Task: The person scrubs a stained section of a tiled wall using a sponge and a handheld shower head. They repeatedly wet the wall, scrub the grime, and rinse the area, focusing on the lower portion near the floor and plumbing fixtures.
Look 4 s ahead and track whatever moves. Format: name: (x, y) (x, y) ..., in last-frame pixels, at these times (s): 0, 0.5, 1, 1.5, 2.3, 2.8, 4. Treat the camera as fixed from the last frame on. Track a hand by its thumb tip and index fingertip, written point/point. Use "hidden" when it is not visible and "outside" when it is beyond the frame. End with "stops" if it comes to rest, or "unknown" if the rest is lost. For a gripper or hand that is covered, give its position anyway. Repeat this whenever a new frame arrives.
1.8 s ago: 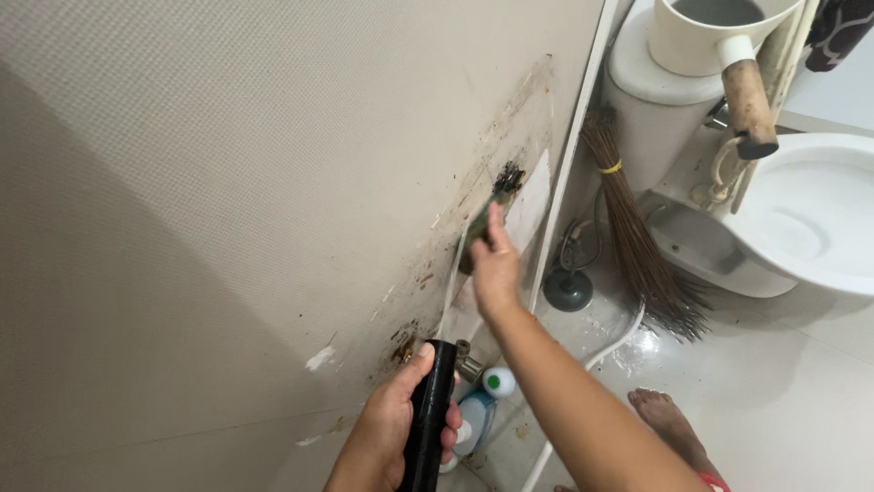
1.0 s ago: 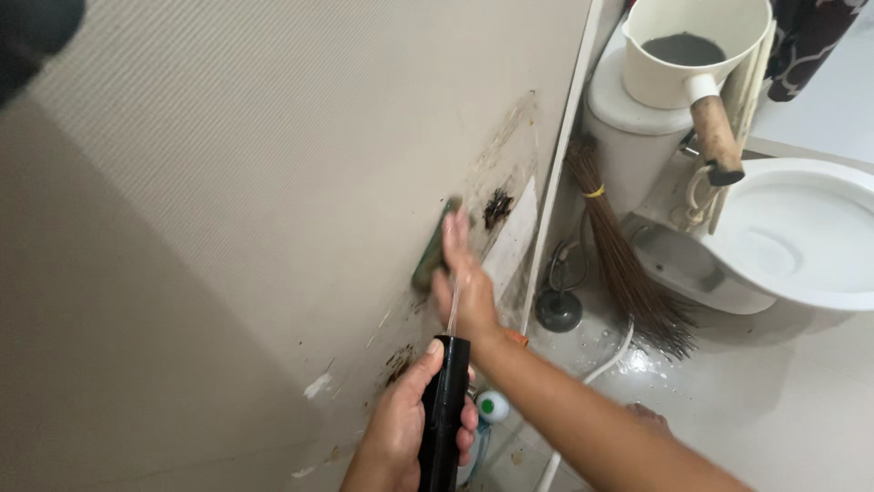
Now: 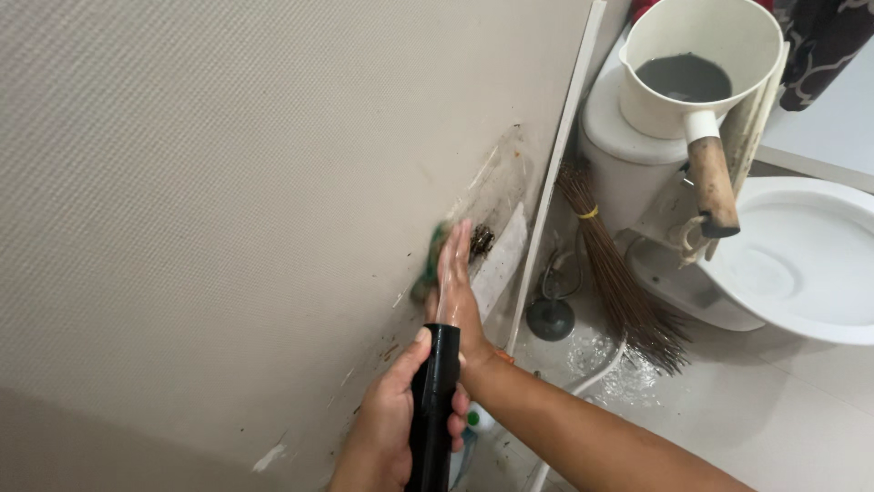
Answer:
green scrubbing sponge: (432, 264) (457, 222) (460, 194) (480, 173) (488, 187) (457, 218) (479, 225)
black handheld shower head: (434, 405) (449, 384) (463, 359) (474, 345) (473, 335) (468, 338) (481, 329)
left hand: (420, 333)/(460, 366) (435, 315)/(468, 353) (450, 286)/(490, 324) (457, 272)/(496, 309) (453, 284)/(494, 313) (453, 287)/(490, 318) (470, 282)/(501, 315)
right hand: (445, 263)/(465, 216) (475, 231)/(491, 179) (485, 198)/(495, 144) (495, 173)/(512, 133) (502, 196)/(508, 180) (478, 216)/(480, 205) (499, 216)/(502, 207)

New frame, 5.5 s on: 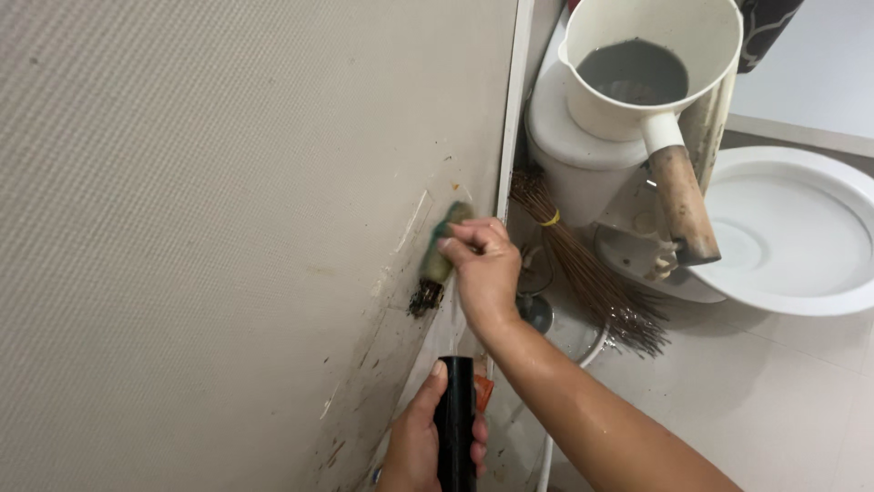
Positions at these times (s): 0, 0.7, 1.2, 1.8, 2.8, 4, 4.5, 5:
green scrubbing sponge: (442, 245) (406, 361) (410, 304) (424, 306) (417, 305) (451, 304) (438, 274) (469, 256)
black handheld shower head: (456, 422) (427, 463) (414, 491) outside outside outside (448, 479) (452, 452)
left hand: (434, 361)/(475, 389) (404, 407)/(447, 434) (390, 429)/(437, 458) (391, 440)/(434, 468) (387, 435)/(431, 462) (406, 415)/(448, 444) (424, 406)/(467, 436) (427, 393)/(468, 415)
right hand: (455, 236)/(455, 230) (416, 348)/(421, 341) (421, 301)/(422, 300) (424, 308)/(427, 312) (423, 321)/(418, 322) (445, 290)/(445, 289) (446, 279)/(445, 282) (463, 240)/(466, 228)

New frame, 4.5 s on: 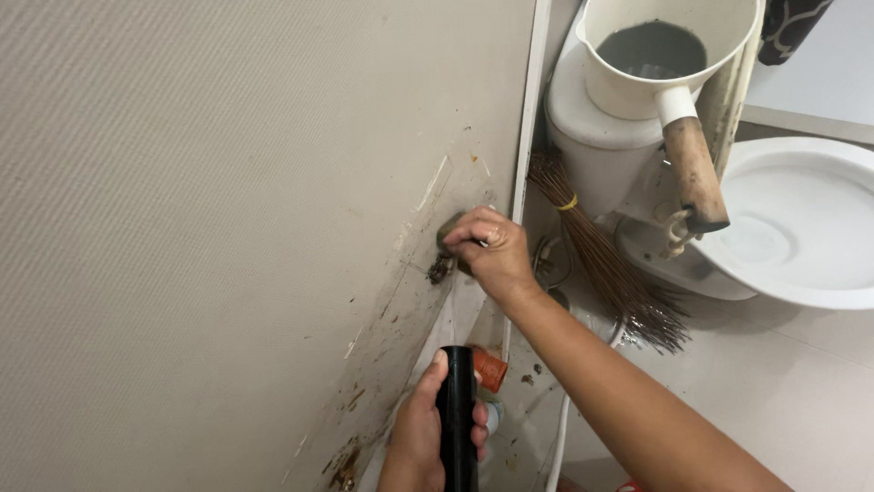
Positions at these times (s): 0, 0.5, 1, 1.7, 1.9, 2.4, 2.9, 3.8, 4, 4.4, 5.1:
green scrubbing sponge: (452, 238) (481, 224) (471, 221) (431, 317) (410, 307) (426, 301) (424, 303) (427, 276) (439, 273) (428, 289) (457, 272)
black handheld shower head: (457, 417) (462, 396) (445, 399) (419, 433) (416, 435) (418, 443) (427, 449) (423, 444) (423, 446) (421, 452) (434, 444)
left hand: (436, 351)/(476, 381) (440, 341)/(478, 365) (424, 350)/(463, 374) (398, 385)/(440, 410) (398, 385)/(440, 411) (397, 386)/(437, 407) (403, 393)/(442, 412) (401, 379)/(442, 404) (400, 377)/(441, 400) (400, 381)/(441, 402) (412, 372)/(452, 403)
right hand: (459, 244)/(458, 245) (476, 209)/(479, 198) (464, 211)/(475, 187) (429, 329)/(424, 294) (421, 321)/(413, 292) (431, 321)/(423, 292) (435, 321)/(430, 286) (440, 268)/(438, 263) (438, 265)/(441, 261) (431, 277)/(436, 268) (457, 263)/(445, 260)

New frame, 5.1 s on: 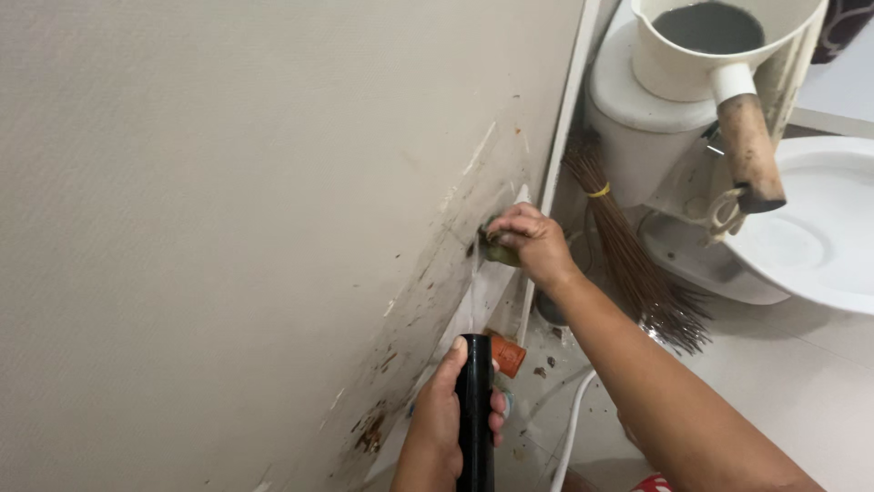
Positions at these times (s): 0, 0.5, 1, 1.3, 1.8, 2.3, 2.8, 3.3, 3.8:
green scrubbing sponge: (498, 246) (510, 182) (508, 190) (496, 195) (461, 254) (440, 268) (479, 276) (445, 316) (401, 388)
black handheld shower head: (475, 411) (479, 392) (498, 369) (504, 364) (468, 405) (444, 455) (444, 486) outside outside
left hand: (455, 338)/(494, 372) (459, 330)/(498, 361) (479, 315)/(518, 344) (479, 320)/(518, 343) (440, 376)/(481, 389) (417, 427)/(462, 439) (421, 432)/(463, 460) (420, 446)/(464, 474) outside
right hand: (498, 237)/(487, 233) (524, 196)/(516, 181) (507, 212)/(521, 173) (504, 207)/(514, 165) (473, 276)/(465, 226) (450, 301)/(442, 258) (467, 308)/(486, 267) (452, 333)/(456, 282) (420, 395)/(408, 354)

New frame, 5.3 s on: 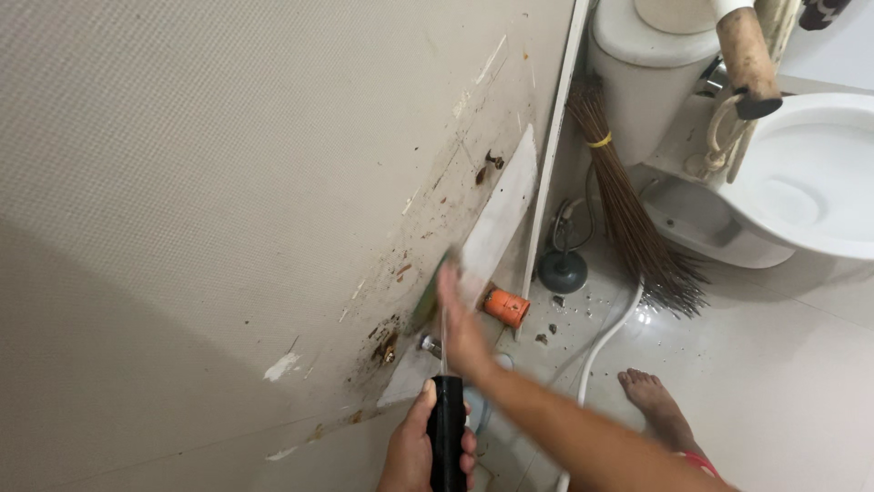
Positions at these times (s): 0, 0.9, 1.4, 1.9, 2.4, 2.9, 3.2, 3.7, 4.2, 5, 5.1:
green scrubbing sponge: (433, 290) (474, 225) (502, 194) (516, 165) (533, 129) (543, 100) (541, 75) (476, 135) (444, 194) (451, 208) (472, 199)
black handheld shower head: (447, 433) (487, 384) (514, 332) (521, 311) (534, 289) (540, 263) (533, 254) (476, 308) (459, 343) (473, 394) (468, 398)
left hand: (427, 382)/(465, 409) (467, 333)/(506, 365) (493, 287)/(531, 317) (500, 263)/(536, 292) (512, 241)/(550, 271) (514, 216)/(557, 240) (505, 209)/(549, 232) (448, 281)/(495, 298) (429, 301)/(478, 327) (442, 337)/(490, 365) (438, 341)/(486, 368)
right hand: (440, 298)/(447, 260) (482, 253)/(488, 197) (513, 208)/(516, 173) (512, 203)/(522, 146) (532, 152)/(542, 109) (539, 113)/(551, 64) (537, 92)/(551, 42) (493, 166)/(485, 104) (452, 209)/(444, 156) (452, 237)/(468, 170) (460, 243)/(476, 178)

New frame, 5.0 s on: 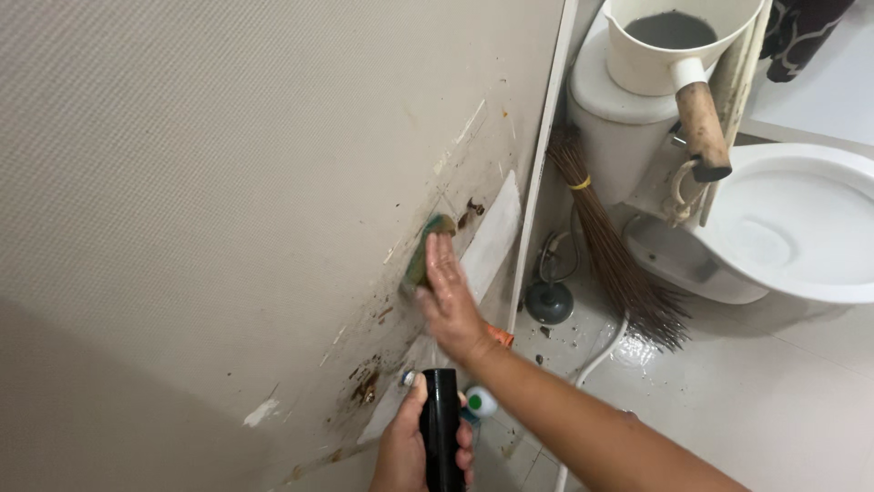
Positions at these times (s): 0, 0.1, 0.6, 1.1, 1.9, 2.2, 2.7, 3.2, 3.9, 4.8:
green scrubbing sponge: (426, 251) (446, 243) (446, 250) (416, 259) (383, 289) (442, 220) (444, 252) (451, 259) (410, 339) (400, 357)
black handheld shower head: (441, 429) (436, 433) (438, 433) (431, 435) (401, 456) (404, 461) (418, 468) (427, 468) (413, 472) (408, 490)
left hand: (414, 374)/(458, 400) (410, 378)/(455, 404) (413, 382)/(449, 391) (411, 391)/(449, 405) (378, 413)/(419, 425) (379, 418)/(420, 429) (394, 421)/(434, 437) (406, 423)/(444, 441) (391, 436)/(428, 450) (386, 446)/(422, 457)
right hand: (427, 277)/(441, 218) (435, 282)/(450, 224) (432, 284)/(449, 228) (429, 277)/(436, 221) (391, 299)/(399, 250) (428, 241)/(446, 204) (435, 276)/(458, 235) (441, 277)/(464, 239) (417, 333)/(425, 323) (409, 354)/(407, 351)

